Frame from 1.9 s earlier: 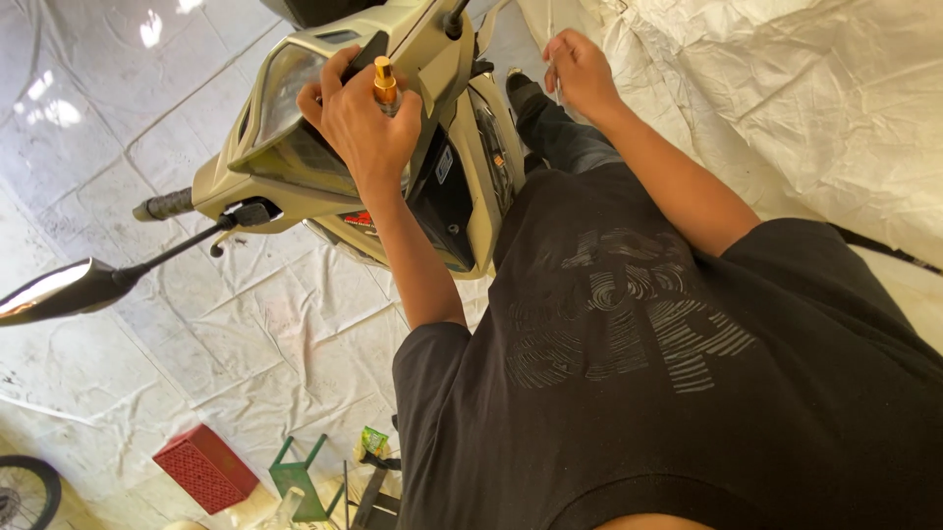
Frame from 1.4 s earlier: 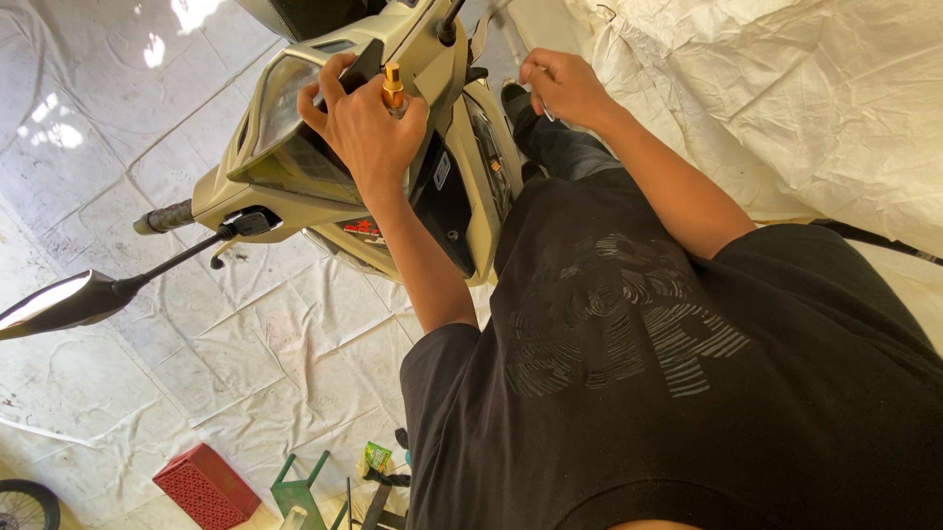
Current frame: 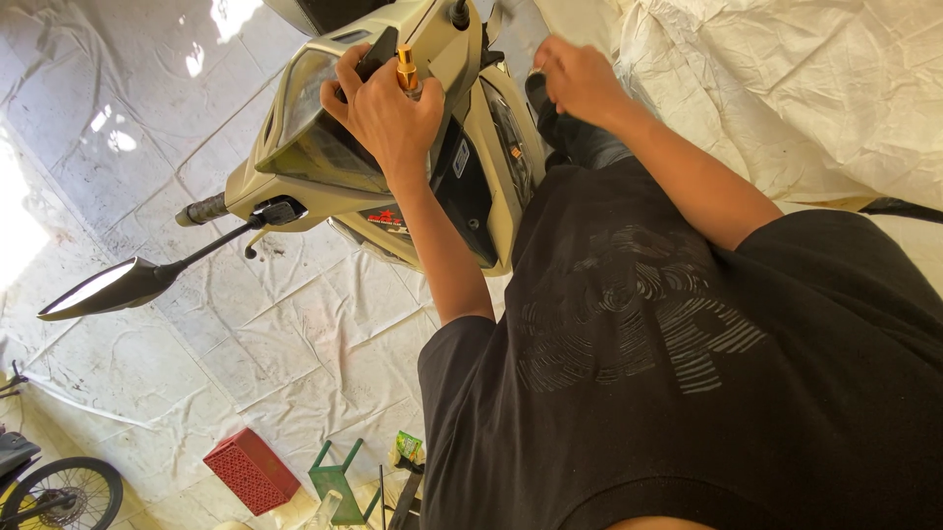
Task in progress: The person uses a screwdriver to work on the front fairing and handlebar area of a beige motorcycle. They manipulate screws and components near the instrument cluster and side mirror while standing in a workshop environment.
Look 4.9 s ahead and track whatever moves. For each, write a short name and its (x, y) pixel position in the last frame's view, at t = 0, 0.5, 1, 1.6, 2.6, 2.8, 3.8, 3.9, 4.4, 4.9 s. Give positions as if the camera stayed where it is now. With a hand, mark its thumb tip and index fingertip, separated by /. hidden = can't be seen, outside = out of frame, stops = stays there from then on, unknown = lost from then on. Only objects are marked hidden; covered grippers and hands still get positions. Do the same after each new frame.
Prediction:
thin clear-handled brush tool: (528, 44) (517, 48) (517, 48) (511, 66) (541, 27) (544, 25) (543, 27) (560, 26) (527, 44) (548, 33)
right hand: (541, 58)/(535, 67) (527, 66)/(523, 79) (528, 68)/(522, 76) (522, 78)/(518, 86) (541, 51)/(534, 58) (539, 49)/(536, 57) (542, 49)/(535, 50) (560, 34)/(553, 36) (532, 63)/(527, 67) (551, 47)/(544, 58)

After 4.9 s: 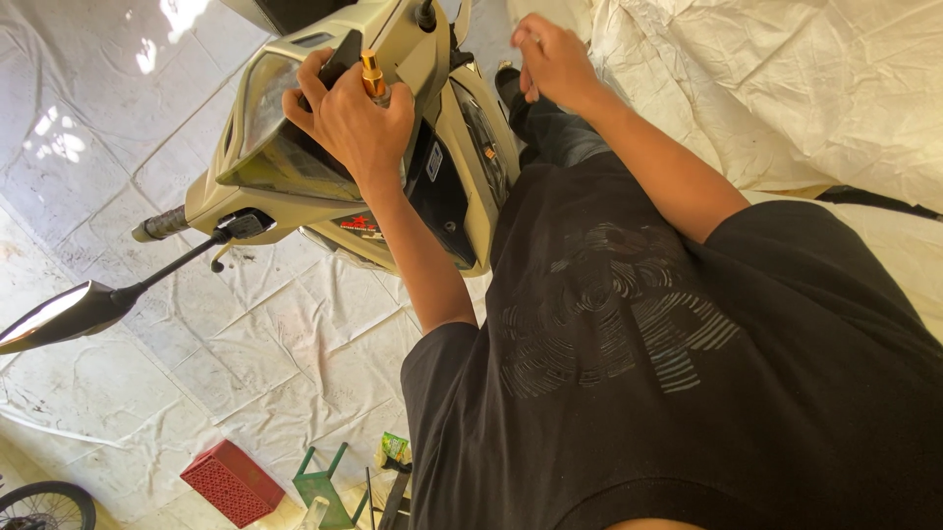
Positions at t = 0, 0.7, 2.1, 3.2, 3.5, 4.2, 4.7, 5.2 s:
thin clear-handled brush tool: (514, 21) (482, 74) (507, 32) (512, 35) (516, 36) (498, 53) (525, 59) (494, 56)
right hand: (518, 35)/(511, 47) (498, 85)/(489, 100) (512, 43)/(503, 46) (513, 47)/(504, 53) (521, 50)/(511, 53) (502, 63)/(500, 75) (530, 39)/(520, 53) (509, 68)/(499, 81)

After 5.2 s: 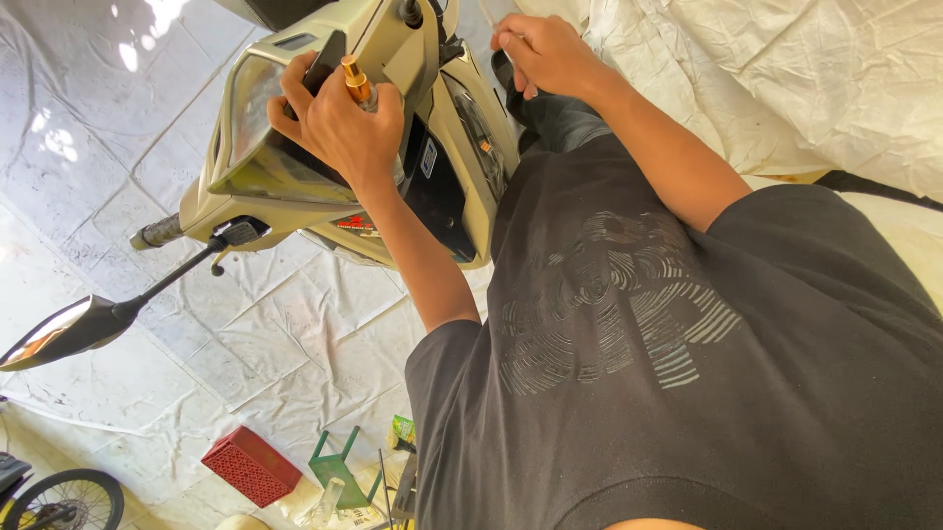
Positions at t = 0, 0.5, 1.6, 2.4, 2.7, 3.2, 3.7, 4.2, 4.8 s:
thin clear-handled brush tool: (489, 26) hidden (471, 50) (471, 52) (461, 64) (483, 13) (475, 34) outside (492, 4)
right hand: (507, 39)/(497, 53) (530, 3)/(518, 19) (479, 70)/(477, 83) (484, 73)/(485, 87) (478, 78)/(486, 97) (499, 29)/(500, 47) (490, 45)/(495, 63) (506, 17)/(506, 39) (500, 29)/(500, 48)

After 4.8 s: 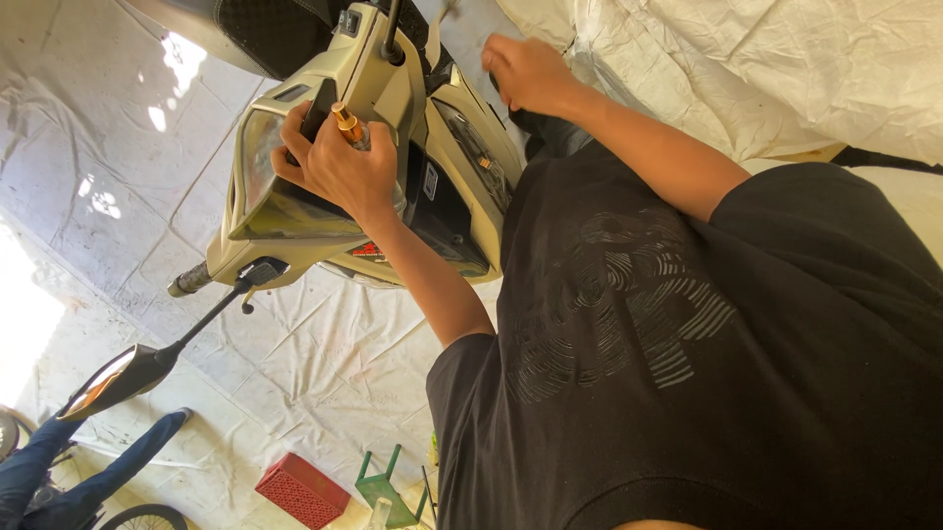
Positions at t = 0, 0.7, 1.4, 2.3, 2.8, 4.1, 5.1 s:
clear spray bottle with gold cap: (359, 143) (359, 141) (359, 149) hidden hidden (432, 171) (356, 138)
thin clear-handled brush tool: (474, 35) (499, 19) (498, 26) (481, 82) (480, 58) (440, 65) (450, 62)
right hand: (485, 58)/(487, 74) (506, 30)/(506, 49) (506, 34)/(506, 58) (481, 81)/(491, 96) (489, 63)/(498, 79) (456, 78)/(462, 93) (452, 78)/(459, 91)

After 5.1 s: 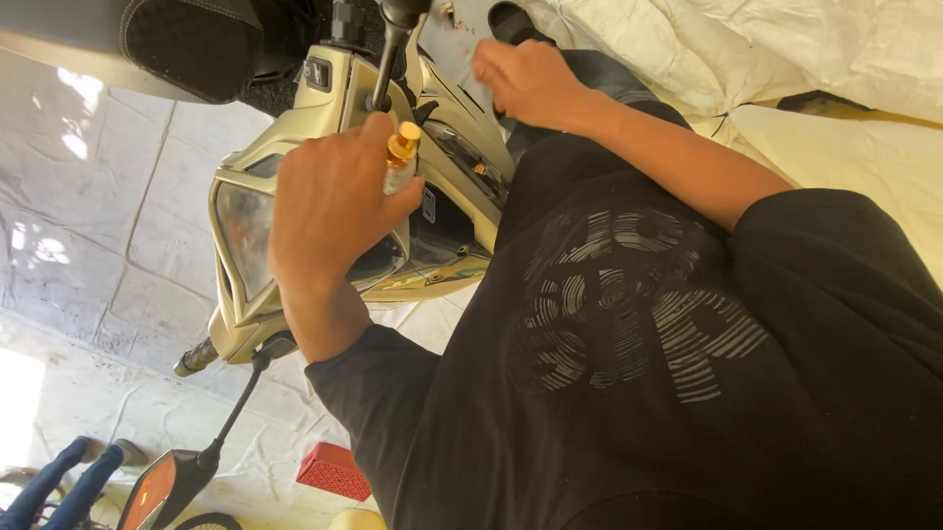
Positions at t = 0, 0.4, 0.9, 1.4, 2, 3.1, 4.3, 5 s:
clear spray bottle with gold cap: (396, 177) (360, 156) (365, 136) (380, 123) (385, 125) (387, 121) (381, 116) (379, 116)
thin clear-handled brush tool: (471, 44) (455, 79) (472, 42) (453, 57) (458, 45) hidden hidden hidden
left hand: (408, 177)/(375, 150) (400, 164)/(346, 128) (376, 88)/(334, 76) (375, 80)/(349, 67) (378, 74)/(348, 71) (366, 67)/(318, 71) (355, 70)/(327, 74) (357, 71)/(325, 84)
right hand: (478, 65)/(484, 76) (471, 80)/(481, 89) (487, 57)/(488, 73) (466, 57)/(473, 74) (466, 51)/(470, 68) (470, 59)/(466, 70) (467, 38)/(465, 55) (461, 45)/(466, 63)

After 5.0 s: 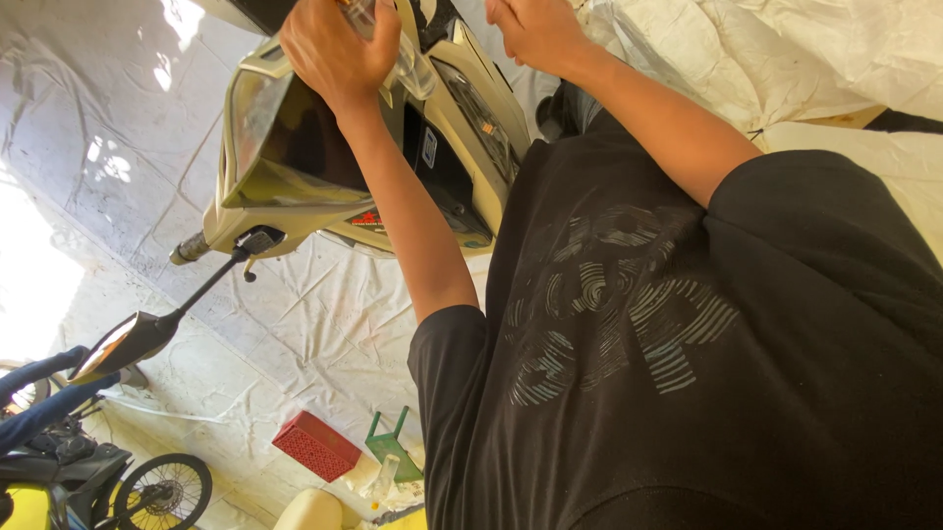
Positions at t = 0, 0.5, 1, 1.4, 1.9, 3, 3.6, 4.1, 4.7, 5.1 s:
thin clear-handled brush tool: hidden (468, 17) outside outside (455, 15) (479, 4) (458, 12) outside stops
left hand: outside/(352, 6) outside (373, 2)/outside (375, 2)/outside (375, 10)/(344, 6) (374, 9)/(348, 10) (374, 5)/(348, 7) (375, 4)/(348, 7) (373, 4)/(344, 1) (373, 5)/(342, 2)
right hand: (491, 6)/(495, 28) (484, 19)/(489, 38) (489, 9)/(492, 33) (492, 3)/(493, 26) (479, 26)/(488, 48) (486, 9)/(488, 30) (480, 27)/(486, 49) (488, 8)/(488, 34) stops

